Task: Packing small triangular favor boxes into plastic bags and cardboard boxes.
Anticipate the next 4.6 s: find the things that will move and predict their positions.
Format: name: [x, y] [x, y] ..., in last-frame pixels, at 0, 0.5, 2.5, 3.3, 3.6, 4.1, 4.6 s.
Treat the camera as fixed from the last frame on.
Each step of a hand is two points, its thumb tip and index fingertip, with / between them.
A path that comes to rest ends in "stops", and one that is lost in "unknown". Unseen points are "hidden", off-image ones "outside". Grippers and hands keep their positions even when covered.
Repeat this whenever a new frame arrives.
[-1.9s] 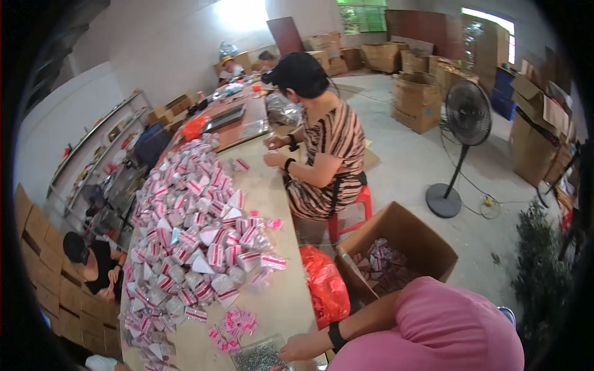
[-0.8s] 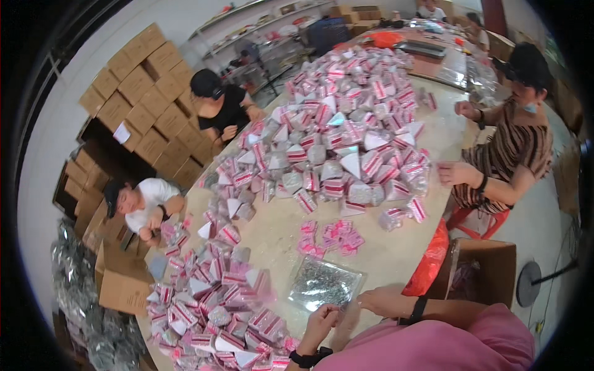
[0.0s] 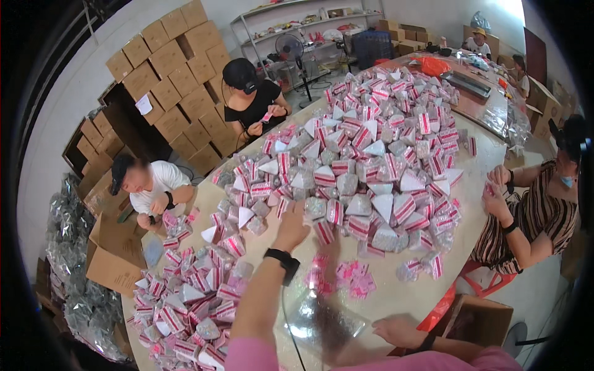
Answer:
bagged glittery triangular favor box: hidden [305, 218] [284, 362] stops
left hand: [306, 225]/[301, 201] [306, 225]/[297, 213] [290, 370]/[270, 345] [296, 366]/[264, 347] [297, 366]/[265, 346] stops
right hand: [374, 333]/[374, 327] [384, 325]/[383, 318] outside/[308, 367] [304, 365]/[302, 363] [305, 363]/[301, 361] [307, 363]/[304, 360] [308, 359]/[306, 357]

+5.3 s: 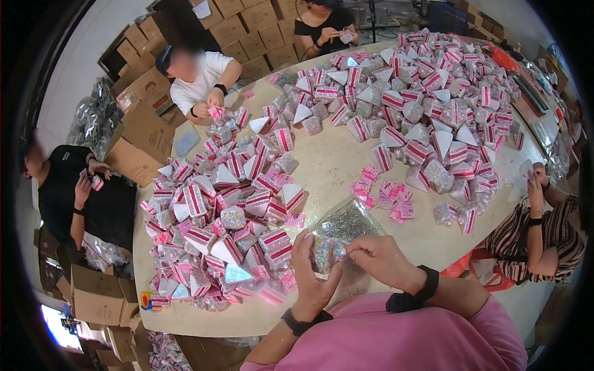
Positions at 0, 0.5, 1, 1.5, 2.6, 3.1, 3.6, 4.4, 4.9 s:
bagged glittery triangular favor box: [328, 254] [327, 251] [332, 252] [194, 194] hidden hidden hidden hidden hidden
left hand: [337, 264]/[310, 236] [334, 259]/[311, 232] [339, 262]/[321, 237] [196, 208]/[173, 194] [332, 277]/[337, 272] [355, 249]/[355, 242] [340, 247]/[345, 249] [386, 240]/[386, 234] [410, 222]/[409, 215]
right hand: [354, 253]/[351, 252] [350, 252]/[351, 248] [345, 254]/[346, 250] [373, 261]/[371, 261] [358, 242]/[361, 242] [365, 239]/[364, 245] [362, 243]/[360, 246] [420, 239]/[419, 240] [448, 263]/[447, 265]

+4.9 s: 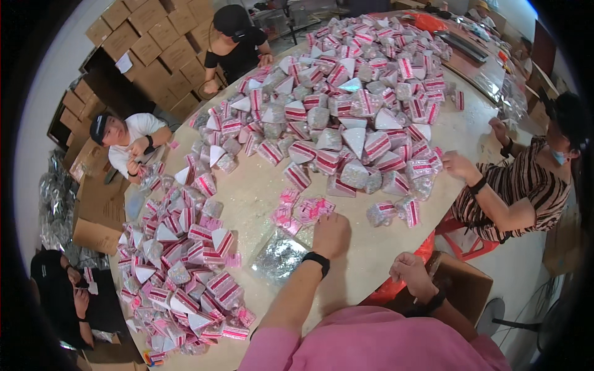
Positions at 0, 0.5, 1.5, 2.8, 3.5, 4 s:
small pink paper tag: hidden [319, 228] [312, 262] [329, 291] [337, 307] hidden
left hand: [344, 232]/[341, 225] [304, 226]/[317, 221] [295, 257]/[305, 249] [319, 280]/[315, 279] [316, 300]/[323, 284] [313, 289]/[308, 295]
right hand: [395, 265]/[395, 266] [380, 253]/[381, 254] [333, 250]/[336, 249] [323, 268]/[322, 269] [317, 294]/[316, 295] [317, 294]/[319, 290]

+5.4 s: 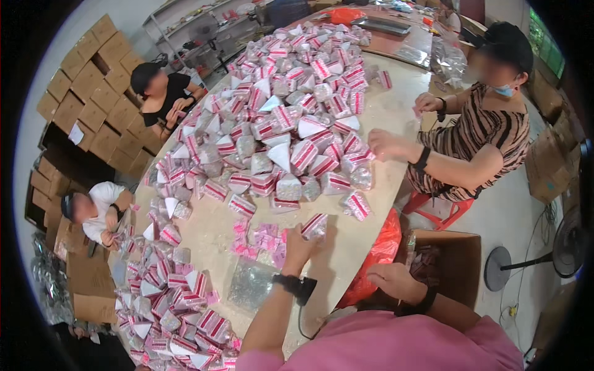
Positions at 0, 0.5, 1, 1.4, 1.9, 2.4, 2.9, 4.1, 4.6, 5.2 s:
bagged pink-striped triangular favor box: [315, 227] [258, 285] [243, 298] [238, 296] [234, 294] [237, 293] [244, 288] [243, 284] [246, 284] [153, 303]
left hand: [317, 240]/[302, 226] [275, 296]/[259, 278] [264, 307]/[246, 289] [263, 307]/[238, 288] [262, 305]/[233, 287] [265, 304]/[232, 288] [268, 296]/[240, 285] [267, 294]/[241, 281] [269, 294]/[243, 281] [181, 308]/[159, 310]
right hand: [370, 278]/[369, 274] [299, 294]/[290, 285] [281, 306]/[267, 296] [276, 306]/[268, 297] [272, 302]/[271, 297] [278, 301]/[276, 297] [280, 294]/[279, 292] [271, 289]/[275, 287] [266, 287]/[270, 284] [296, 272]/[298, 274]

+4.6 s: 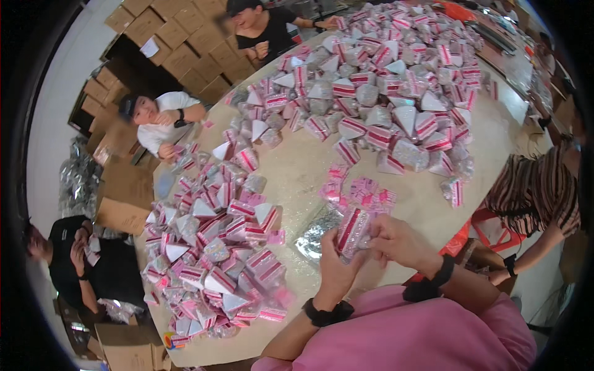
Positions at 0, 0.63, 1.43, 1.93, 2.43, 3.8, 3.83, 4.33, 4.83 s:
bagged pink-striped triangular favor box: [353, 232] [212, 226] hidden hidden hidden hidden hidden hidden hidden
left hand: [362, 251]/[338, 229] [243, 240]/[213, 236] [340, 242]/[336, 242] [329, 241]/[328, 245] [333, 241]/[335, 247] [328, 240]/[331, 244] [328, 239]/[331, 244] [339, 235]/[341, 243] [346, 250]/[345, 255]
right hand: [372, 241]/[375, 239] [395, 236]/[393, 239] [401, 256]/[400, 258] [398, 258]/[396, 261] [398, 260]/[397, 263] [394, 262]/[394, 264] [394, 262]/[394, 264] [359, 245]/[358, 245] [355, 248]/[352, 244]

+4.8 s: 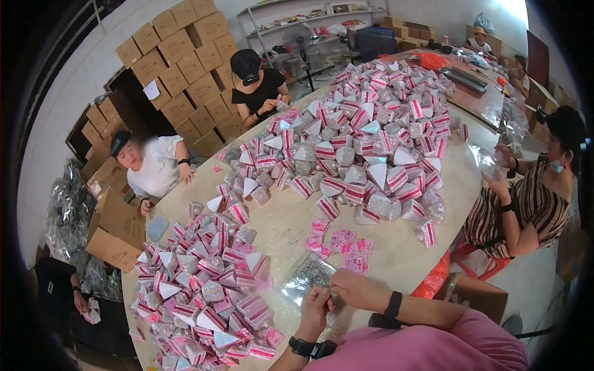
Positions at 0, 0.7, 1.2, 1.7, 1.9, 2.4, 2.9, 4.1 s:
small pink paper tag: hidden hidden hidden hidden hidden hidden [357, 237] [361, 265]
left hand: [327, 290]/[327, 295] [344, 299]/[340, 299] [375, 279]/[374, 275] [428, 241]/[435, 226] [430, 240]/[433, 226] [368, 249]/[370, 236] [351, 235]/[351, 238] [363, 278]/[362, 277]
right hand: [335, 287]/[333, 284] [345, 291]/[343, 292] [405, 284]/[400, 283] [442, 300]/[441, 301] [446, 301]/[446, 302] [434, 295]/[433, 297] [415, 280]/[415, 280] [370, 270]/[368, 271]

